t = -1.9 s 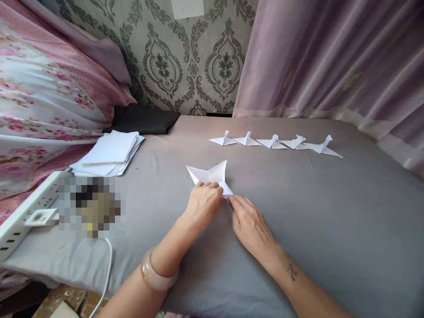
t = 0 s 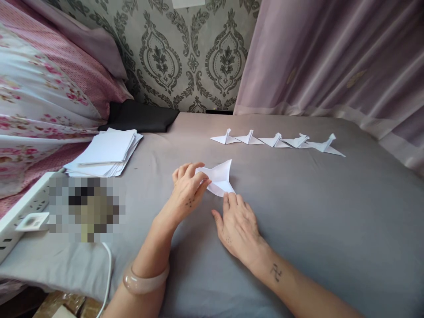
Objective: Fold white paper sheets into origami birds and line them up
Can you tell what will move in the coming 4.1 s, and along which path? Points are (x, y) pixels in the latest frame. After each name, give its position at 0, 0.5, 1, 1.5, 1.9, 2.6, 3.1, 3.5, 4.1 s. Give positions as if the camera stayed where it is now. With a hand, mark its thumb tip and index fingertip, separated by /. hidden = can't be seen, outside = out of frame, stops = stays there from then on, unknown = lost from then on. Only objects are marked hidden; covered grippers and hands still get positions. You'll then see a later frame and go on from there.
partly folded white origami paper: (216, 178) (215, 179) (217, 178) (218, 176) (231, 184) stops
left hand: (207, 181)/(207, 183) (203, 182)/(209, 179) (207, 180)/(212, 179) (205, 185)/(211, 185) (192, 199)/(197, 197) (204, 199)/(206, 200) (204, 197)/(206, 199) (196, 200)/(203, 199) (202, 197)/(204, 200)
right hand: (217, 211)/(223, 203) (214, 208)/(223, 200) (209, 205)/(220, 192) (221, 193)/(219, 192) (226, 206)/(223, 208) (220, 197)/(220, 203) (213, 197)/(216, 201) stops

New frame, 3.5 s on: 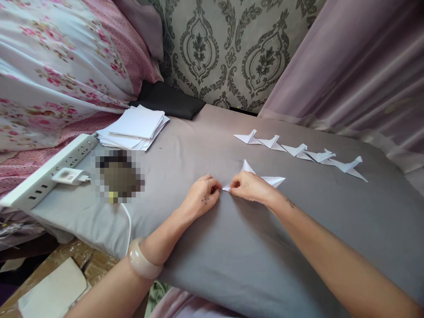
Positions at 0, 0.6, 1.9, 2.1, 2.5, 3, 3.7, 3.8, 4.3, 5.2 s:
partly folded white origami paper: (252, 180) (252, 183) (249, 185) (249, 183) (246, 182) (244, 182) (242, 182) (241, 185) (242, 183) (247, 180)
left hand: (216, 190)/(223, 191) (222, 189)/(223, 192) (232, 200)/(230, 201) (231, 202)/(228, 203) (235, 205)/(233, 197) (239, 209)/(235, 197) (243, 210)/(242, 194) (243, 210)/(243, 194) (243, 210)/(244, 196) (239, 210)/(236, 197)
right hand: (232, 191)/(234, 195) (233, 191)/(233, 194) (258, 206)/(254, 194) (261, 193)/(261, 198) (261, 191)/(262, 196) (256, 187)/(259, 191) (249, 187)/(251, 189) (247, 187)/(247, 188) (242, 178)/(240, 177) (249, 213)/(244, 196)

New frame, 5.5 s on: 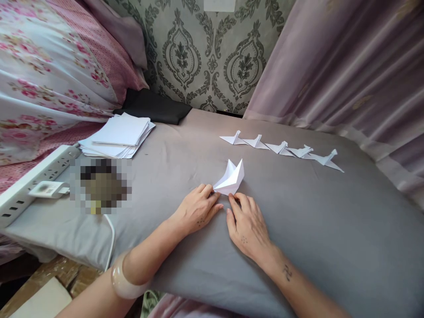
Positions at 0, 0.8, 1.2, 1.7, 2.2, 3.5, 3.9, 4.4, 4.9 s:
partly folded white origami paper: (230, 179) (230, 179) (229, 179) (229, 178) (228, 179) (223, 178) (221, 178) (224, 178) (230, 180)
left hand: (223, 206)/(218, 200) (224, 207)/(219, 200) (212, 195)/(216, 194) (212, 188)/(214, 192) (211, 188)/(213, 193) (198, 177)/(198, 181) (197, 178)/(198, 181) (196, 178)/(197, 182) (203, 181)/(201, 184)
right hand: (230, 210)/(228, 195) (228, 210)/(227, 195) (224, 210)/(226, 194) (222, 210)/(224, 194) (218, 207)/(221, 192) (210, 207)/(213, 193) (201, 209)/(211, 195) (211, 207)/(215, 196) (247, 191)/(239, 182)

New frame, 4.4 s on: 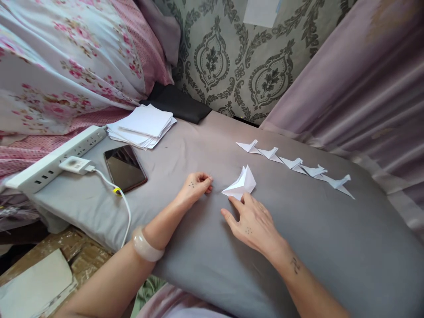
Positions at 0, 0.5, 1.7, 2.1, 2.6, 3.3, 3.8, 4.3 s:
partly folded white origami paper: (241, 184) (248, 187) (324, 163) (337, 166) (352, 150) (366, 138) (378, 149) (368, 152)
left hand: (213, 179)/(213, 183) (220, 183)/(217, 185) (325, 160)/(318, 159) (320, 157)/(312, 153) (317, 160)/(321, 147) (327, 167)/(351, 160) (335, 176)/(374, 183) (330, 175)/(377, 183)
right hand: (226, 210)/(229, 200) (263, 200)/(256, 191) (339, 170)/(326, 169) (392, 177)/(377, 163) (342, 174)/(354, 155) (362, 178)/outside (368, 180)/(411, 159) (367, 187)/(365, 185)

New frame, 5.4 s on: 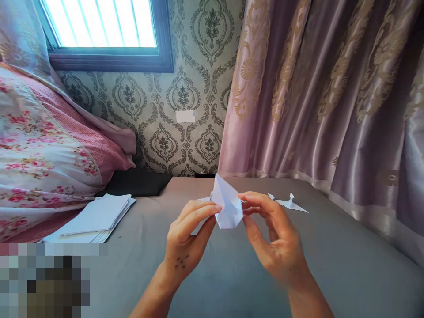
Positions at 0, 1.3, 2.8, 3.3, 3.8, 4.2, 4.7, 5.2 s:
partly folded white origami paper: (227, 203) (217, 205) (217, 206) (218, 209) (228, 200) (229, 202) (227, 204) (228, 208)
left hand: (213, 219)/(225, 212) (217, 209)/(217, 204) (220, 219)/(211, 207) (221, 217)/(213, 208) (222, 215)/(210, 203) (216, 212)/(217, 215) (212, 210)/(212, 219) (216, 212)/(212, 195)
right hand: (246, 223)/(243, 202) (223, 225)/(224, 205) (228, 224)/(225, 221) (227, 219)/(227, 219) (235, 209)/(234, 203) (232, 212)/(230, 206) (227, 216)/(229, 216) (232, 220)/(241, 227)

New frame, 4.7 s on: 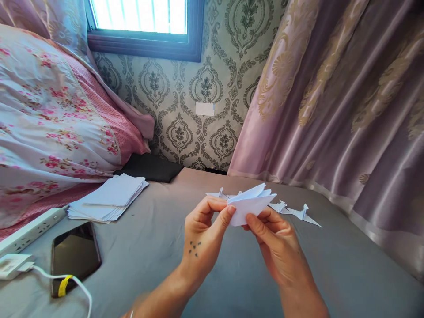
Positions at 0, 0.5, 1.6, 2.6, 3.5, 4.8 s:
partly folded white origami paper: (249, 204) (249, 208) (252, 213) (248, 234) (250, 234) (256, 215)
left hand: (234, 207)/(232, 216) (237, 210)/(233, 192) (247, 221)/(256, 212) (236, 230)/(244, 226) (241, 231)/(242, 235) (251, 221)/(248, 222)
right hand: (248, 217)/(248, 216) (252, 221)/(260, 229) (258, 223)/(257, 221) (271, 240)/(251, 228) (267, 238)/(253, 232) (262, 224)/(262, 219)

